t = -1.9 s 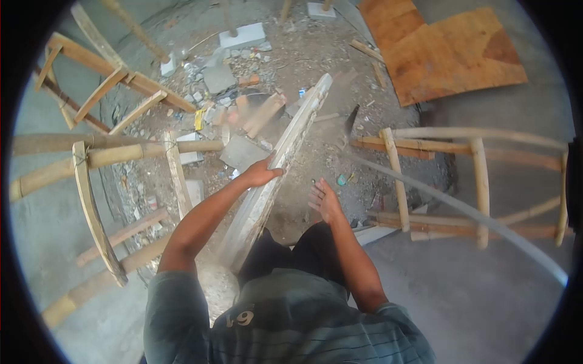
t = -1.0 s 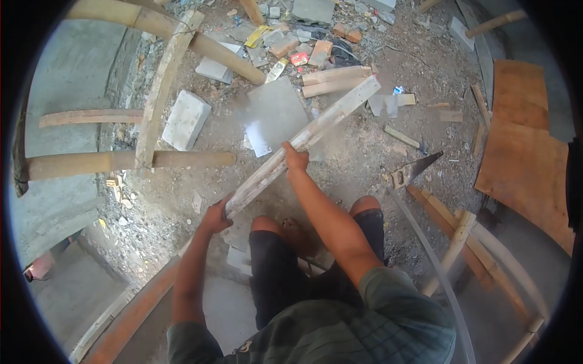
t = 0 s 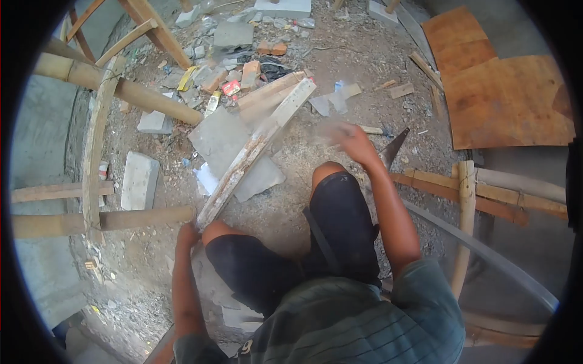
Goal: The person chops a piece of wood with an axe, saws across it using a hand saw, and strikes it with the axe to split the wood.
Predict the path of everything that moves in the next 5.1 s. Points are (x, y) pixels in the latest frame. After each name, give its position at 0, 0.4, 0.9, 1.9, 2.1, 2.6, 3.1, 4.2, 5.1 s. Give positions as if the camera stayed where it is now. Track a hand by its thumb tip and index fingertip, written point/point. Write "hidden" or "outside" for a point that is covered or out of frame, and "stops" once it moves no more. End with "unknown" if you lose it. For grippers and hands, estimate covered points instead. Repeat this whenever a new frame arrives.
long whitish wooden beam: (246, 157) (255, 151) (255, 155) (238, 171) (241, 166) stops
axe with wooden handle: (372, 130) (372, 130) (372, 130) (372, 130) (352, 111) (353, 142) (288, 132) (278, 152) (280, 151)
left hand: (200, 235)/(193, 222) (255, 162)/(237, 137) (252, 167)/(246, 150) (257, 159)/(243, 151) stops
right hand: (326, 131)/(325, 130) (351, 179)/(358, 176) (356, 161)/(364, 156) (361, 110)/(358, 120) (364, 110)/(361, 118) (351, 135)/(352, 136) (288, 145)/(290, 136) (287, 164)/(286, 152) (287, 163)/(285, 151)

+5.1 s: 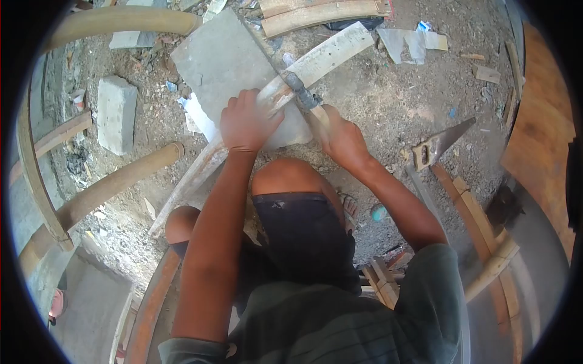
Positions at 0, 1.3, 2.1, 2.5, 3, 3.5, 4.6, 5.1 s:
axe with wooden handle: (318, 111) (316, 89) (292, 95) (293, 88) (295, 93) (300, 87) (332, 87) (297, 96)
right hand: (322, 130)/(324, 108) (311, 105)/(322, 88) (289, 85)/(301, 76) (289, 75)/(299, 60) (284, 81)/(299, 76) (280, 80)/(302, 74) (314, 75)/(324, 63) (288, 96)/(290, 76)

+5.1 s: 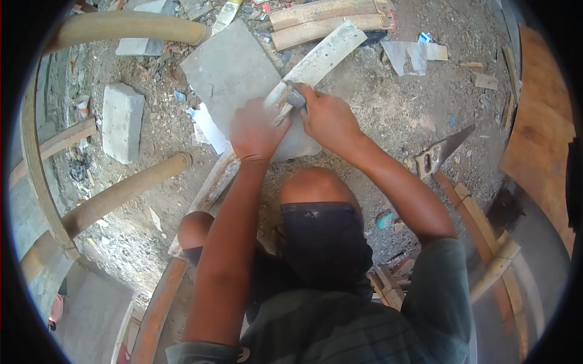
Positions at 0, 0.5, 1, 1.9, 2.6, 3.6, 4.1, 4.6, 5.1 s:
long whitish wooden beam: (257, 124) (255, 126) (254, 126) (241, 129) (255, 141) (253, 151) (256, 147) (247, 142) (247, 138)
axe with wooden handle: (322, 114) (335, 107) (355, 74) (379, 155) stops
hand saw: (441, 152) (441, 152) (441, 152) (448, 159) (469, 158) (409, 130) (411, 170) (349, 182) (336, 161)
left hand: (285, 121)/(261, 103) (286, 118)/(263, 103) (285, 122)/(262, 104) (273, 108)/(242, 92) (288, 132)/(263, 110) (269, 157)/(261, 117) (297, 111)/(282, 97) (289, 91)/(281, 88) (291, 86)/(279, 86)
right hand: (302, 110)/(303, 90) (305, 88)/(319, 73) (311, 73)/(307, 62) (408, 172)/(421, 162) (446, 161)/(446, 160) (382, 165)/(384, 157) (395, 191)/(398, 194) (360, 189)/(363, 191) (355, 183)/(357, 176)

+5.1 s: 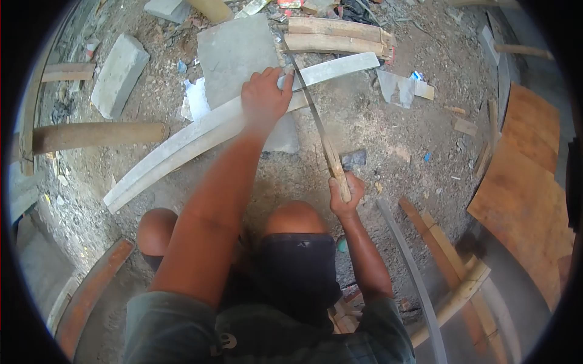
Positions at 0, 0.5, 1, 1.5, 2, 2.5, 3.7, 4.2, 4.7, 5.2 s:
hand saw: (322, 135) (323, 130) (324, 133) (319, 118) (325, 135) (329, 144) (318, 121) (328, 139) stops
right hand: (330, 180)/(332, 174) (333, 180)/(334, 175) (333, 174)/(336, 180) (330, 164)/(332, 166) (336, 180)/(339, 186) (340, 195)/(340, 195) (327, 163)/(330, 165) (339, 186)/(339, 185) (340, 184)/(344, 194) (338, 188)/(339, 195)

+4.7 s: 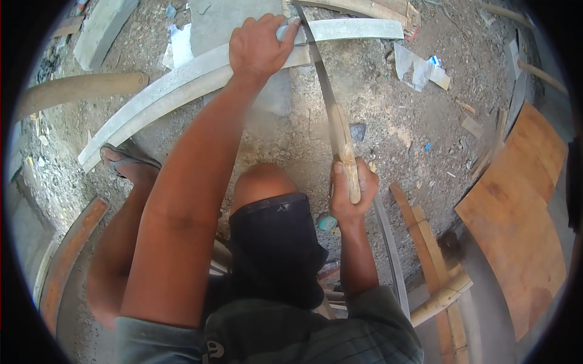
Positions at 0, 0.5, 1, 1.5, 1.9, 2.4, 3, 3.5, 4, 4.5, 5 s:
hand saw: (331, 102) (328, 102) (308, 25) (320, 63) (321, 64) (327, 86) (316, 39) (318, 62) (321, 80) (320, 74) (318, 73)
right hand: (335, 164)/(339, 177) (333, 171)/(334, 178) (311, 70)/(316, 85) (324, 127)/(327, 136) (328, 124)/(327, 133) (330, 151)/(330, 152) (317, 95)/(320, 102) (318, 118)/(319, 123) (318, 134)/(323, 133) (316, 127)/(319, 125) (317, 124)/(317, 127)

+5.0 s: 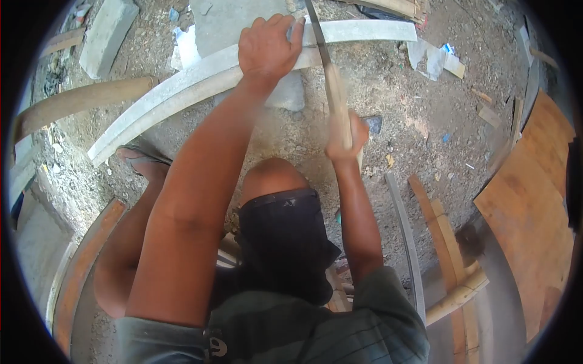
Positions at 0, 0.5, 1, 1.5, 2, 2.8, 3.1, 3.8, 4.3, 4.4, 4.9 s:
long whitish wooden beam: (236, 64) (237, 65) (221, 70) (230, 68) (233, 67) (223, 69) (215, 71) (220, 68) (227, 67) (229, 66) (234, 67)
hand saw: (328, 66) (326, 60) (326, 50) (328, 65) (323, 41) (324, 59) (321, 50) (321, 53) (335, 126) (336, 131) (337, 135)
right hand: (330, 119)/(330, 122) (328, 116)/(332, 121) (343, 109)/(353, 82) (338, 116)/(345, 84) (335, 99)/(341, 68) (332, 109)/(341, 76) (327, 106)/(334, 76) (330, 107)/(340, 75) (341, 195)/(349, 169) (343, 193)/(351, 167) (344, 198)/(352, 171)

